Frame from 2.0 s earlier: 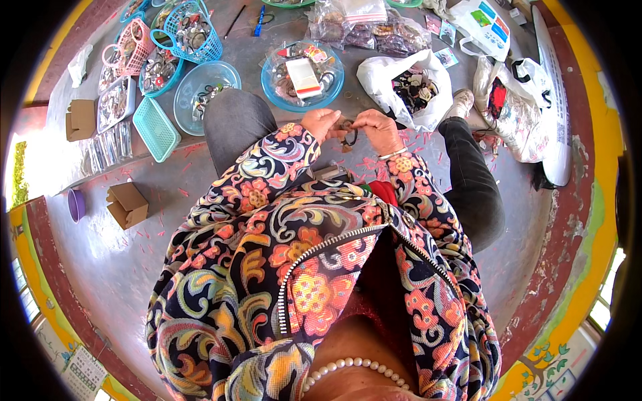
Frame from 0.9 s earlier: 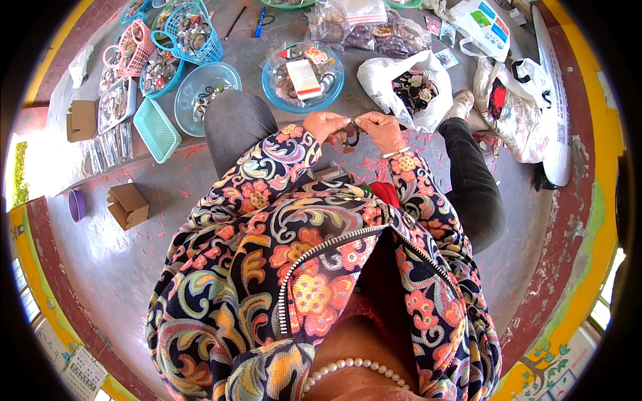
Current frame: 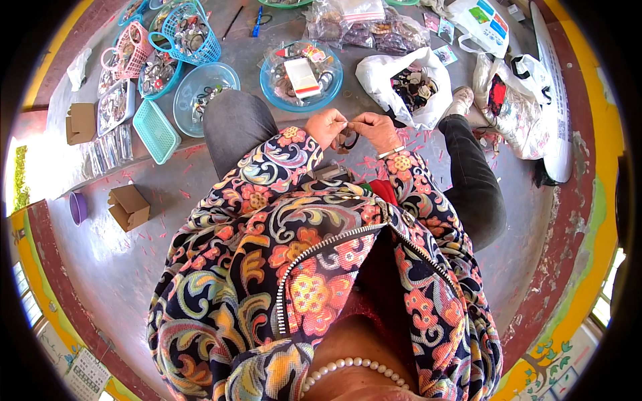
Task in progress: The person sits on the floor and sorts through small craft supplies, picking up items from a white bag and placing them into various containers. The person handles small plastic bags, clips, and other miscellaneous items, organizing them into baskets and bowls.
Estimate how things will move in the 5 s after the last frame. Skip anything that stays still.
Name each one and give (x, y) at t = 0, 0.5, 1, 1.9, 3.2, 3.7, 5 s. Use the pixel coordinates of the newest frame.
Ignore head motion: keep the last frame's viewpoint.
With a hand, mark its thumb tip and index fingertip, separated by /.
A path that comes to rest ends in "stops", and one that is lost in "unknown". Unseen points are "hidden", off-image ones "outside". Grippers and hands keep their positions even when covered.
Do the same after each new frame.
bagged hair tie with tan bow: (346, 138) (345, 135) (336, 123) (354, 108) (205, 110) (203, 99) hidden
left hand: (344, 122)/(344, 125) (342, 118)/(343, 119) (330, 103)/(332, 107) (339, 95)/(350, 108) (194, 101)/(198, 101) (198, 95)/(203, 97) (293, 84)/(291, 80)
right hand: (352, 126)/(352, 125) (358, 118)/(359, 122) (377, 104)/(377, 112) (382, 92)/(378, 98) (378, 101)/(370, 104) (375, 106)/(369, 110) (369, 114)/(362, 119)

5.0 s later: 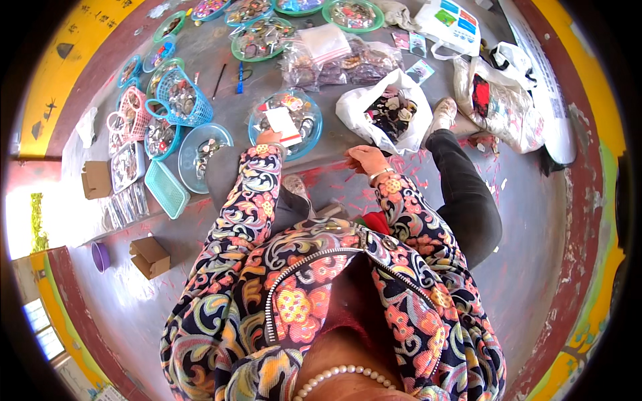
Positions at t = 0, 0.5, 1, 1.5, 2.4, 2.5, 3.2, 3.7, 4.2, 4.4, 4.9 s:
stack of small red-striped plastic bags: (284, 125) (283, 113) (333, 157) (329, 163) (329, 164) (330, 165) (327, 165) (328, 165) (325, 173) (327, 179) (298, 141)
single clear plastic bag with red strip: hidden hidden hidden hidden hidden hidden hidden hidden (330, 159) (334, 161) (354, 136)
left hand: (282, 132)/(280, 129) (282, 123)/(282, 119) (327, 164)/(333, 150) (331, 166)/(336, 157) (331, 167)/(336, 157) (332, 169)/(337, 158) (330, 165)/(334, 157) (333, 176)/(338, 162) (334, 181)/(340, 166) (335, 184)/(341, 167) (306, 147)/(304, 136)
right hand: (351, 150)/(347, 156) (354, 146)/(349, 151) (346, 137)/(345, 139) (343, 148)/(348, 147) (344, 147)/(350, 146) (344, 147)/(350, 148) (341, 153)/(344, 149) (338, 158)/(340, 154) (341, 155)/(344, 152) (347, 152)/(347, 151) (368, 133)/(366, 136)

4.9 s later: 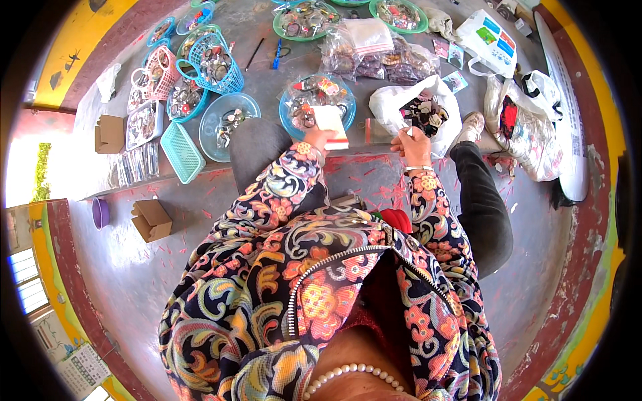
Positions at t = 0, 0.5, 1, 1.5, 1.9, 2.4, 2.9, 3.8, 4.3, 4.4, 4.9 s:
stack of small red-striped plastic bags: (330, 126) (314, 110) stops
single clear plastic bag with red strip: (386, 131) (378, 133) (362, 149) (355, 157) (364, 138) (364, 140) (366, 140) (364, 139) (363, 154) (364, 149) (363, 149)
left hand: (335, 133)/(334, 122) (314, 115)/(309, 102) (353, 135)/(356, 137) (353, 146)/(353, 151) (352, 144)/(355, 144) (355, 145)/(360, 145) (355, 144)/(361, 146) (355, 146)/(352, 146) (359, 157)/(358, 155) (358, 155)/(359, 152) (355, 150)/(364, 147)
right hand: (400, 131)/(398, 133) (396, 134)/(392, 136) (378, 140)/(376, 140) (368, 155)/(367, 153) (372, 148)/(371, 149) (370, 151)/(373, 152) (371, 151)/(373, 151) (379, 139)/(382, 131) (370, 154)/(370, 154) (373, 149)/(373, 151) (371, 149)/(367, 152)

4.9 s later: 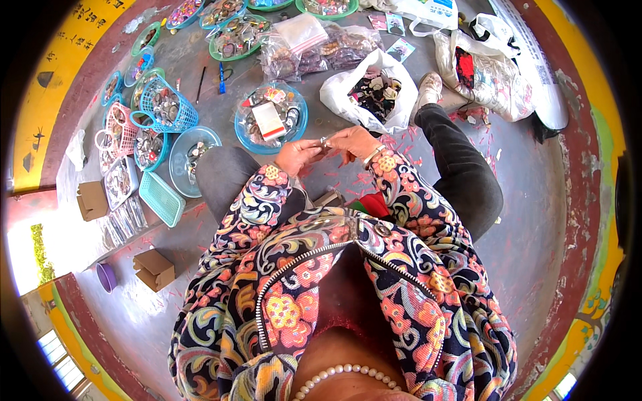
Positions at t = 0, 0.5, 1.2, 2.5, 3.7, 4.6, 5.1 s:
single clear plastic bag with red strip: (323, 145) (322, 149) (321, 148) (318, 148) (313, 149) (305, 154) (308, 156)
left hand: (316, 149)/(324, 144) (318, 150)/(326, 141) (310, 143)/(319, 138) (308, 140)/(316, 137) (314, 141)/(318, 139) (301, 146)/(307, 143) (304, 149)/(309, 148)
right hand: (329, 143)/(328, 147) (329, 146)/(325, 150) (331, 137)/(324, 142) (331, 139)/(320, 141) (326, 159)/(322, 152) (377, 122)/(373, 122) (379, 120)/(379, 111)

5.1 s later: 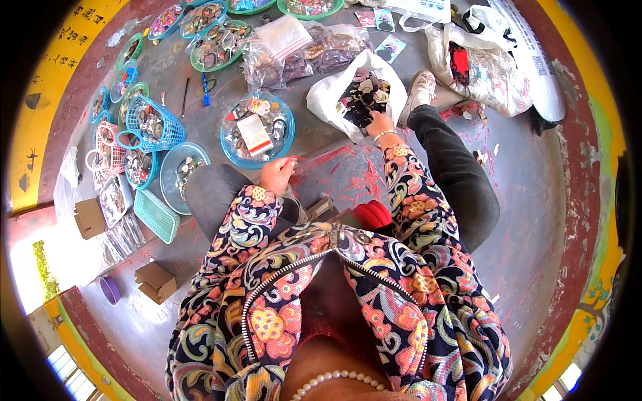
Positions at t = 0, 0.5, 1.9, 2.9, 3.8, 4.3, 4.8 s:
hair tie with navy bow: hidden hidden (357, 92) (328, 124) (299, 161) (307, 162) (306, 167)
right hand: (370, 123)/(369, 113) (353, 123)/(348, 121) (365, 93)/(356, 79) (337, 117)/(330, 115) (307, 158)/(303, 151) (313, 159)/(308, 155) (311, 166)/(306, 161)

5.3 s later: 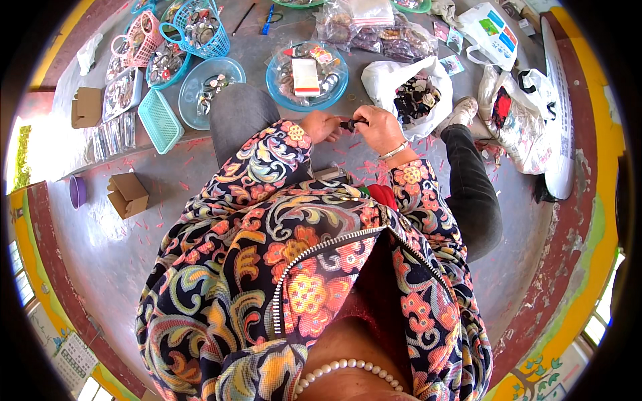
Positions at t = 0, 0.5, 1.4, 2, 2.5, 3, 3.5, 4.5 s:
hair tie with navy bow: (350, 125) (345, 133) (342, 138) (343, 134) (343, 137) (335, 141) (341, 139) (340, 140)
right hand: (360, 123)/(360, 119) (354, 128)/(352, 125) (360, 128)/(345, 115) (372, 129)/(363, 98) (365, 130)/(359, 121) (351, 127)/(346, 123) (355, 121)/(350, 117) (353, 123)/(354, 123)

